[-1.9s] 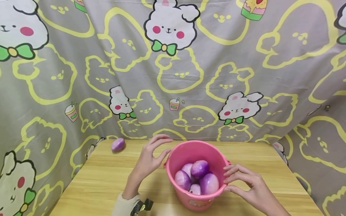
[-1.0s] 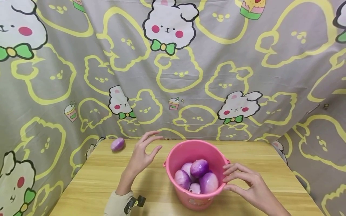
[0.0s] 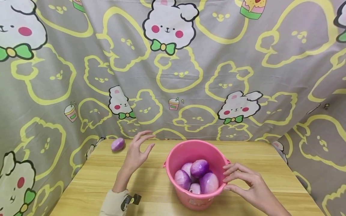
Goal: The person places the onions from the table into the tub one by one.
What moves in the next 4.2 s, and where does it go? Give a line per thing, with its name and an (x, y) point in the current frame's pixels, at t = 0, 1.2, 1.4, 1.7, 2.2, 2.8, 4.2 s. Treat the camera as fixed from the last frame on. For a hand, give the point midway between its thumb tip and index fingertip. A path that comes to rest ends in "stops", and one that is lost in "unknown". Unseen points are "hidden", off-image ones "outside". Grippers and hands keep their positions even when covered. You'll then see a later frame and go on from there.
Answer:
left hand: (154, 141) (142, 138) (140, 138) (136, 137) (131, 137) (127, 138) (120, 140)

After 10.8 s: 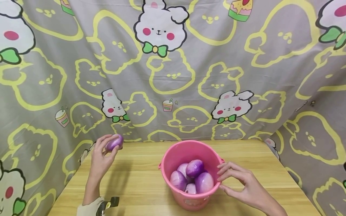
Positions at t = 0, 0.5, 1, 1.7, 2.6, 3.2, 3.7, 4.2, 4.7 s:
purple onion: (114, 142) (116, 142) (117, 141) (121, 142) (126, 142) (131, 144) (135, 145) (140, 146) (147, 149)
left hand: (117, 143) (119, 143) (120, 143) (125, 144) (130, 146) (135, 148) (138, 151) (143, 151) (149, 154)

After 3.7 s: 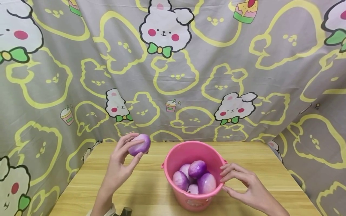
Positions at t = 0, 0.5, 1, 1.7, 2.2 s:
purple onion: (139, 145) (144, 145) (151, 148) (159, 150) (165, 152)
left hand: (142, 150) (147, 151) (153, 153) (162, 154) (167, 158)

